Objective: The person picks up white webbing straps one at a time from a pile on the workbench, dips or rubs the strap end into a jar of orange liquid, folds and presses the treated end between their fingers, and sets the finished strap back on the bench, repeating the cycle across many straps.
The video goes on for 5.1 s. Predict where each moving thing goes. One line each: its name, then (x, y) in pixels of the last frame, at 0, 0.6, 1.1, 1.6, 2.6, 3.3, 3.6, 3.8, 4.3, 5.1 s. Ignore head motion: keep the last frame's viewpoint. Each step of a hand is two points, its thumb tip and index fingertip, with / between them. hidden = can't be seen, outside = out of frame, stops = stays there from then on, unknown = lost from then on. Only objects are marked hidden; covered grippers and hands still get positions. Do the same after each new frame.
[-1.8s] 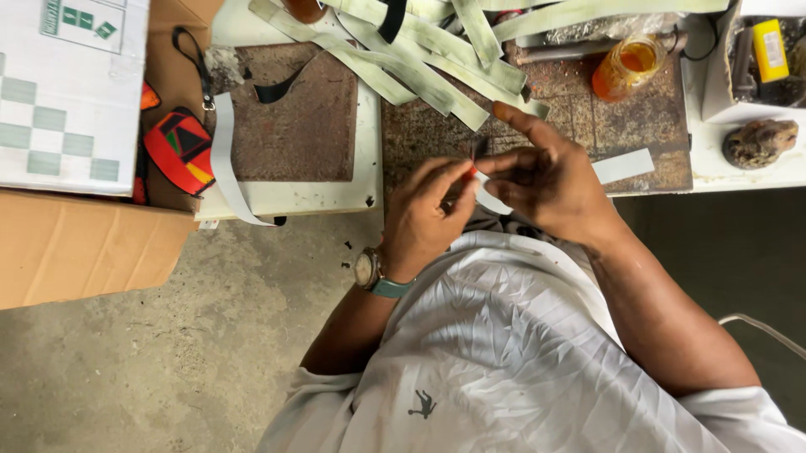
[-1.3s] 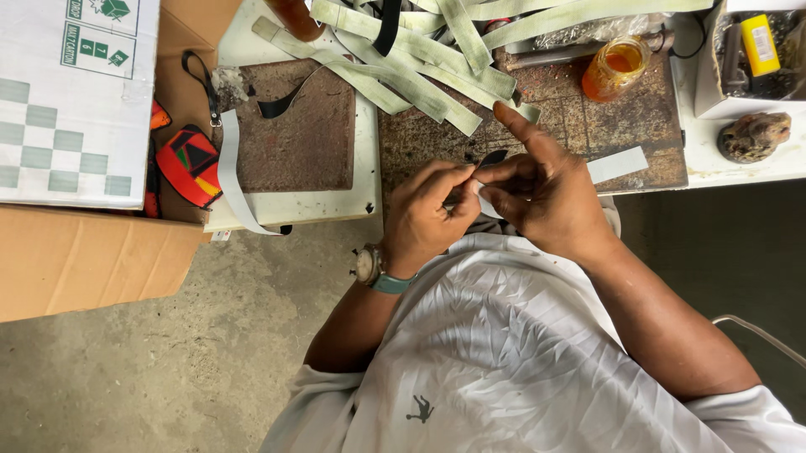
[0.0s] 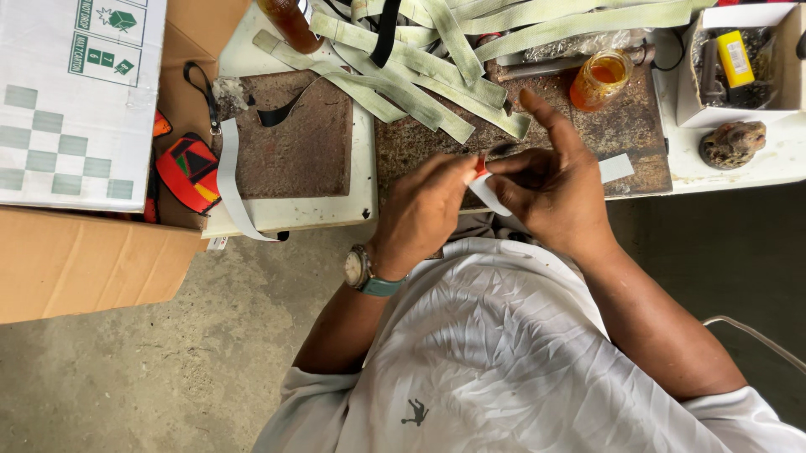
white webbing strap: (499, 205) (496, 204) (531, 209) (503, 225) (523, 212) (518, 230) (549, 187) (542, 170) (538, 170) (518, 179)
orange fabric piece: (480, 166) (481, 154) (494, 176) (453, 174) (322, 278) hidden hidden hidden hidden hidden
left hand: (466, 175)/(469, 153) (476, 166)/(472, 162) (376, 156)/(375, 176) (427, 162)/(425, 167) (328, 249)/(312, 237) (418, 230)/(419, 223) (432, 213)/(425, 200) (433, 200)/(434, 183) (421, 204)/(426, 198) (408, 219)/(408, 206)
right hand: (495, 184)/(530, 93) (488, 182)/(529, 91) (523, 195)/(542, 97) (509, 217)/(509, 121) (542, 212)/(548, 117) (595, 245)/(571, 177) (664, 161)/(688, 96) (643, 137)/(674, 74) (653, 211)/(672, 126) (554, 250)/(552, 162)

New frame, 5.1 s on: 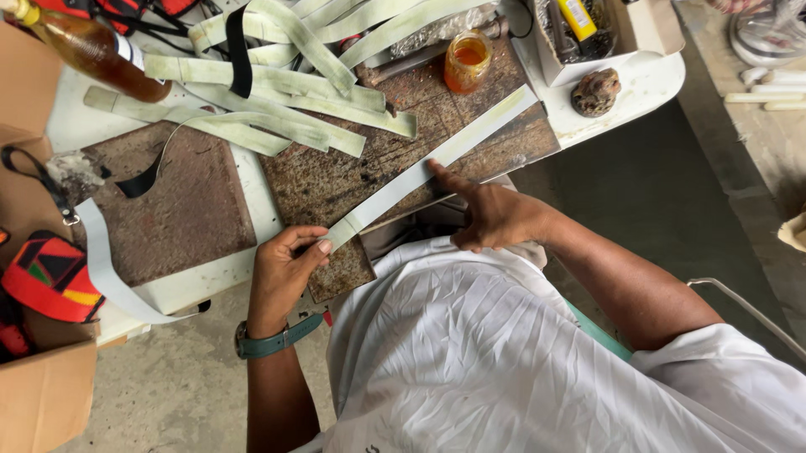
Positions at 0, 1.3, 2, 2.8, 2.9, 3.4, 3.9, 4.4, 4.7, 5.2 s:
white webbing strap: (422, 172) (427, 168) (422, 171) (433, 159) (435, 158) (443, 154) (434, 159) (434, 159) (429, 163) (430, 168)
left hand: (328, 245)/(325, 230) (323, 237)/(321, 230) (324, 234)/(309, 230) (319, 232)/(314, 226) (310, 229)/(307, 223) (306, 234)/(298, 226) (344, 247)/(308, 217) (329, 233)/(326, 217) (316, 226)/(314, 215) (320, 234)/(320, 226)
right hand: (476, 232)/(448, 148) (538, 95)/(502, 77) (457, 234)/(424, 154) (395, 266)/(340, 222) (389, 265)/(334, 225) (414, 284)/(355, 215) (416, 241)/(388, 182) (419, 237)/(375, 197) (508, 129)/(488, 71) (513, 64)/(466, 60)

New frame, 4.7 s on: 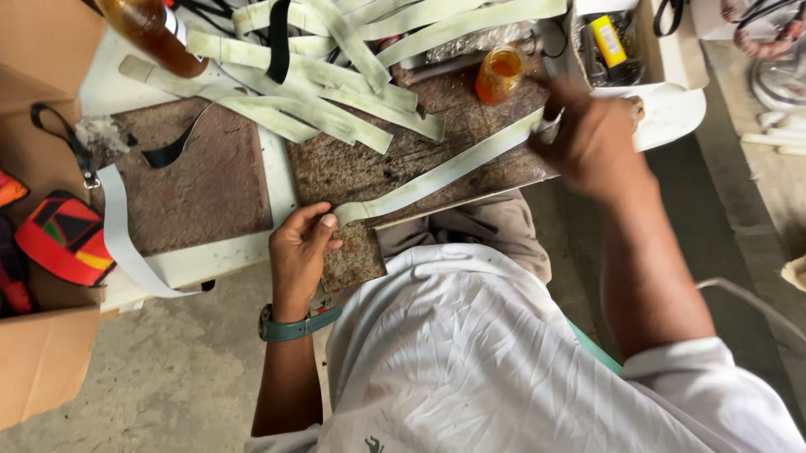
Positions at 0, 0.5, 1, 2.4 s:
right hand: (529, 146)/(517, 89) (539, 85)/(495, 76) (573, 185)/(569, 87) (475, 243)/(460, 176)

